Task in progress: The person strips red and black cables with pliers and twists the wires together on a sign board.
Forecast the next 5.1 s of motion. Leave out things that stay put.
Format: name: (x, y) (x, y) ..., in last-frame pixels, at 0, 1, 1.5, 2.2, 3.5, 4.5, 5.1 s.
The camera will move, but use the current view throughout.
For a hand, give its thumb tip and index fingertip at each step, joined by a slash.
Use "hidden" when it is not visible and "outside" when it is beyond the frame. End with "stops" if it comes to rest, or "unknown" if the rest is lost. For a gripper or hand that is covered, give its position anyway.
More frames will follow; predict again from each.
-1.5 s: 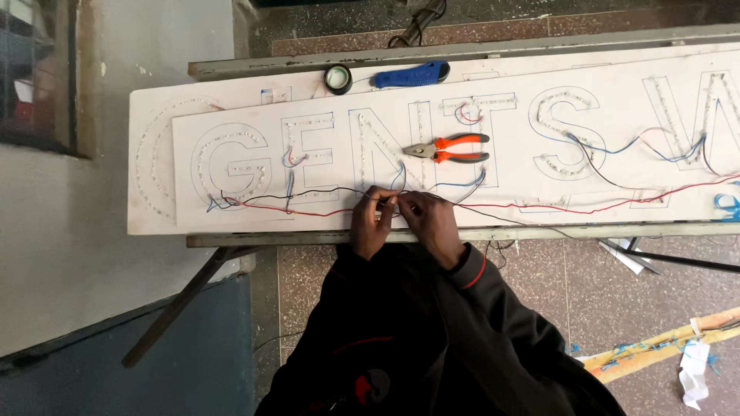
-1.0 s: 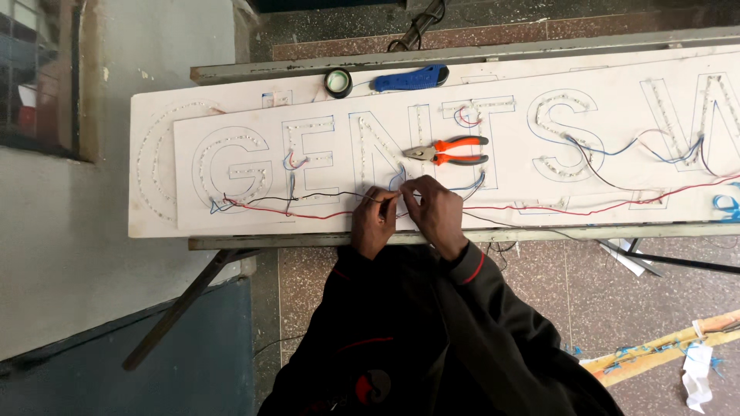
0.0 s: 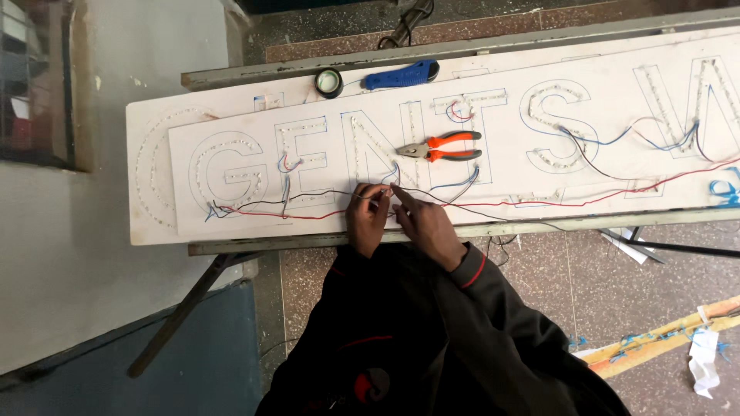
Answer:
right hand: (398, 209)/(394, 188) (400, 181)/(401, 181) (406, 173)/(406, 172) (403, 173)/(403, 175) (396, 178)/(398, 180) (399, 200)/(390, 182) (396, 189)/(397, 187)

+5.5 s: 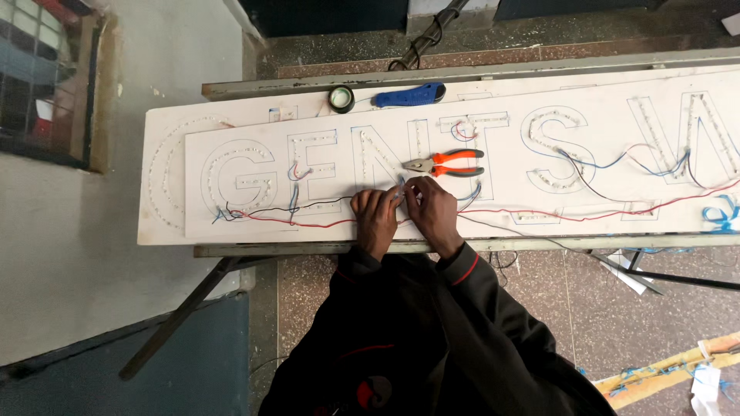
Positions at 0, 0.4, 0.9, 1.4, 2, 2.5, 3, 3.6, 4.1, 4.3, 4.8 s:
right hand: (406, 188)/(408, 188) (402, 193)/(405, 194) (399, 212)/(394, 194) (398, 206)/(397, 200) (405, 188)/(407, 188) (400, 194)/(404, 193) (403, 204)/(401, 205) (399, 204)/(404, 205) (409, 197)/(412, 200) (405, 195)/(405, 199) (408, 184)/(406, 186)

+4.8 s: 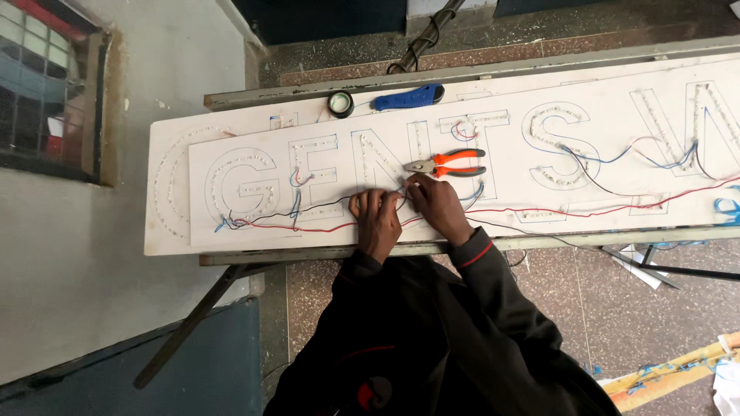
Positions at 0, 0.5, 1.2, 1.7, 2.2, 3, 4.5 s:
long black cable: (404, 193) (401, 198) (393, 197) (399, 196) (399, 194) (401, 193) (387, 217)
left hand: (395, 199)/(400, 197) (392, 198)/(397, 195) (392, 198)/(391, 196) (397, 199)/(395, 197) (396, 198)/(396, 195) (395, 197)/(399, 195) (382, 221)/(381, 220)
right hand: (409, 186)/(407, 188) (407, 200)/(404, 212) (397, 200)/(400, 198) (407, 190)/(408, 197) (405, 199)/(401, 195) (407, 200)/(406, 189) (406, 233)/(402, 215)

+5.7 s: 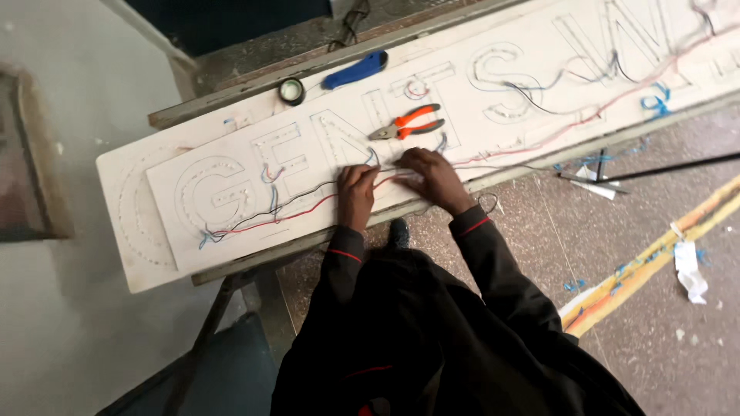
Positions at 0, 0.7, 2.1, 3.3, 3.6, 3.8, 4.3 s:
orange-handled pliers: (405, 125) (405, 125) (404, 129) (465, 153) (455, 159) (445, 171) (440, 174)
long black cable: (387, 169) (414, 160) (419, 157) (430, 147) (425, 150) (420, 145) (419, 150)
long red cable: (481, 157) (479, 142) (489, 138) stops
left hand: (372, 176)/(380, 168) (376, 177)/(383, 173) (415, 162)/(412, 161) (415, 155)/(416, 153) stops
right hand: (396, 181)/(396, 165) (456, 152)/(451, 149) (412, 140)/(417, 126) (453, 159)/(452, 170) (447, 162)/(444, 167) (437, 177)/(431, 178) (432, 180)/(428, 182)

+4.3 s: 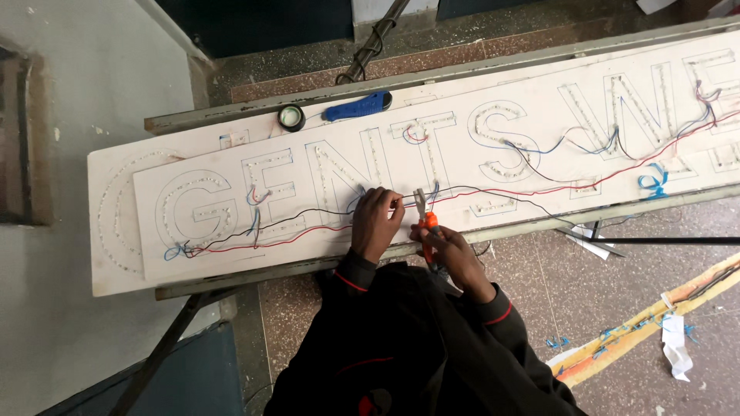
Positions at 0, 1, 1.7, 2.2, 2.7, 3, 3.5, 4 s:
orange-handled pliers: (427, 224) (428, 208) (422, 205) (429, 180) (427, 182) (428, 178) (423, 187) (426, 174)
long black cable: (408, 196) (411, 194) (405, 193) (417, 172) (414, 170) (415, 171) (414, 174) (413, 167)
long red cable: (483, 191) (483, 191) (483, 191) (490, 166) (486, 170) (486, 159) (483, 172) (477, 163)
left hand: (399, 202)/(399, 201) (364, 187)/(386, 183) (367, 186)/(384, 182) (380, 167)/(389, 159) (380, 170)/(392, 157) (365, 171)/(382, 160) (366, 173)/(384, 168) (380, 169)/(394, 159)
right hand: (417, 230)/(414, 230) (418, 224)/(432, 233) (416, 226)/(430, 211) (423, 179)/(440, 184) (419, 182)/(430, 189) (422, 181)/(435, 178) (419, 192)/(430, 198) (422, 180)/(435, 183)

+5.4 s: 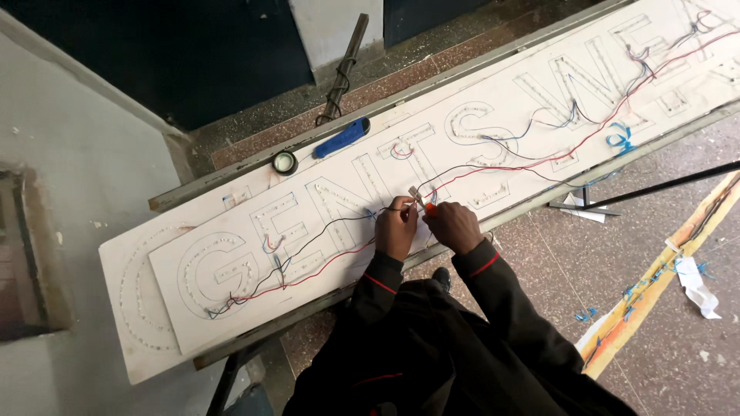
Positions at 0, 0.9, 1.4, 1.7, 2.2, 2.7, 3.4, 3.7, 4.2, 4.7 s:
orange-handled pliers: (428, 208) (424, 203) (428, 198) (430, 198) (456, 204) (483, 188) (483, 178) stops
long black cable: (415, 199) (412, 203) (419, 197) (420, 199) (416, 214) (419, 211) (414, 226) (413, 236) (419, 239) (424, 229)
long red cable: (476, 170) (474, 167) (478, 159) (480, 161) (475, 175) (509, 184) stops
left hand: (413, 207)/(412, 203) (373, 205)/(390, 189) (384, 197)/(391, 184) (388, 199)/(394, 183) (373, 206)/(385, 195) (383, 206)/(404, 203) (403, 227)/(409, 228) (391, 228)/(409, 253) (416, 244)/(416, 267) (425, 233)/(420, 218)
right hand: (432, 221)/(442, 220) (425, 215)/(436, 212) (428, 206)/(438, 200) (430, 207)/(439, 204) (442, 210)/(458, 210) (464, 203)/(479, 189) (423, 231)/(416, 215) (423, 231)/(425, 227) (431, 223)/(436, 224) (428, 222)/(437, 227)

